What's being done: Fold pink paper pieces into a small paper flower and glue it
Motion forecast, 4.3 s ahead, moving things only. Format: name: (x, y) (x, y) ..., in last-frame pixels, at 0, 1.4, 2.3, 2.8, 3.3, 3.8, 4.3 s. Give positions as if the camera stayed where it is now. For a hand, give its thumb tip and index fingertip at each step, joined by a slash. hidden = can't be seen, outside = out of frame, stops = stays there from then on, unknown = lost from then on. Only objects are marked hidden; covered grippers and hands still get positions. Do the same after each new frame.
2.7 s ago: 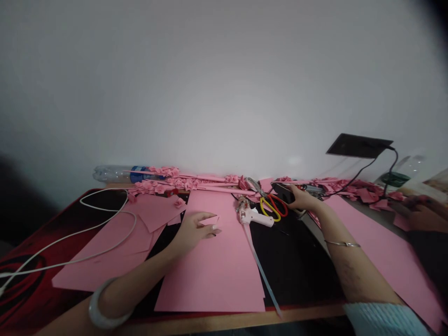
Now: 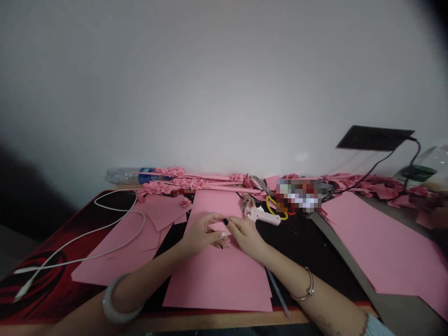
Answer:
small folded pink paper piece: (221, 228) (221, 218) (222, 223) stops
left hand: (229, 234)/(227, 222) (220, 220)/(215, 210) (225, 228)/(224, 229) (223, 223)/(225, 228) (220, 216)/(224, 222) (222, 221)/(225, 224) (225, 226)/(226, 226)
right hand: (227, 222)/(231, 236) (231, 217)/(237, 230) (231, 219)/(222, 219) (232, 220)/(221, 215) (232, 222)/(219, 216) (234, 226)/(217, 218) (236, 222)/(224, 211)

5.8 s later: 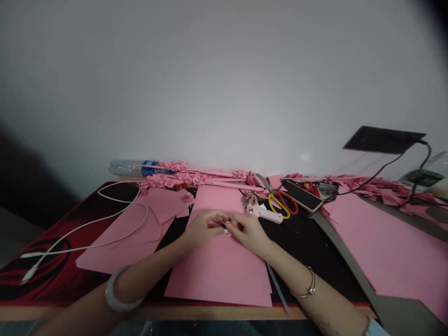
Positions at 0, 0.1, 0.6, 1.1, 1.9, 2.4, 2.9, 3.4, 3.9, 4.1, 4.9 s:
small folded pink paper piece: (226, 229) (225, 228) (225, 217) (224, 219) (223, 218) (225, 221) (224, 220) (222, 219) (220, 216) (220, 216) (224, 229)
left hand: (228, 231)/(228, 221) (226, 227)/(226, 223) (226, 219)/(225, 219) stops
right hand: (228, 223)/(237, 231) (227, 223)/(237, 230) (234, 216)/(230, 216) (234, 216)/(227, 213) (232, 220)/(224, 210) (235, 222)/(224, 215) (235, 217)/(227, 214) (234, 221)/(224, 215) (234, 225)/(221, 211) (234, 226)/(221, 211) (229, 224)/(236, 233)

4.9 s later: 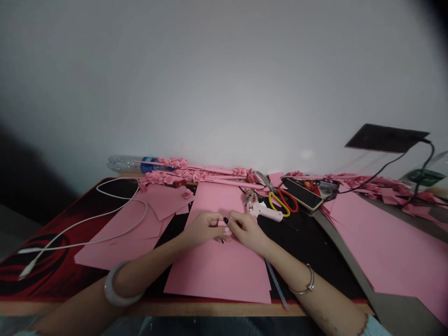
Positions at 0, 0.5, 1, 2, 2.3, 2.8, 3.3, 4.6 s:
small folded pink paper piece: (224, 226) (225, 223) (226, 219) (224, 217) (223, 216) (223, 214) (225, 217) (226, 218)
left hand: (232, 230)/(227, 231) (229, 226)/(229, 221) (224, 218)/(224, 210) (222, 218)/(226, 211) (216, 215)/(223, 210) (221, 213)/(221, 207) (223, 208)/(220, 226) (225, 217)/(217, 231)

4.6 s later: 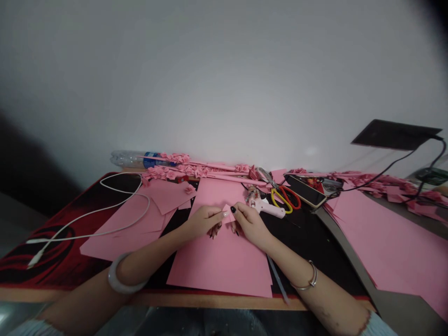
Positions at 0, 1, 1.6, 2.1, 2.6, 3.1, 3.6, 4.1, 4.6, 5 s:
left hand: (228, 213)/(219, 226) (224, 207)/(223, 222) (224, 209)/(221, 223) (227, 213)/(221, 220) (225, 209)/(223, 219) (226, 213)/(218, 223) (227, 211)/(215, 221) (226, 210)/(215, 222) (224, 210)/(225, 230) (225, 207)/(222, 212)
right hand: (233, 209)/(234, 221) (227, 216)/(224, 219) (227, 216)/(225, 221) (229, 213)/(230, 217) (230, 212)/(230, 217) (226, 221)/(224, 223) (229, 212)/(231, 223) (235, 211)/(236, 219) (227, 220)/(233, 225) (237, 208)/(241, 218)

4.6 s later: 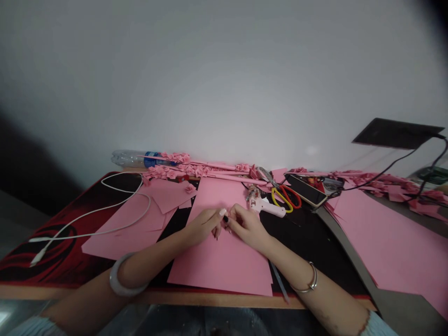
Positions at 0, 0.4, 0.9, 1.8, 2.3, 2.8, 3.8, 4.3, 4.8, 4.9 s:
small folded pink paper piece: (225, 216) (231, 208) (227, 210) (226, 210) (226, 211) (227, 211) (228, 210) (225, 208) (220, 205) (220, 205)
left hand: (224, 209)/(226, 229) (225, 206)/(222, 212) (226, 209)/(225, 218) (224, 212)/(223, 222) (223, 212)/(224, 221) (229, 212)/(232, 212) (230, 214)/(234, 212) (230, 210)/(233, 205) (222, 202)/(227, 202) (223, 202)/(227, 202)
right hand: (228, 219)/(233, 224) (237, 207)/(241, 217) (236, 210)/(231, 205) (233, 214)/(226, 204) (235, 215)/(226, 205) (238, 210)/(226, 202) (241, 208)/(231, 203) (239, 209)/(230, 203) (234, 218)/(223, 200) (233, 218)/(223, 199)

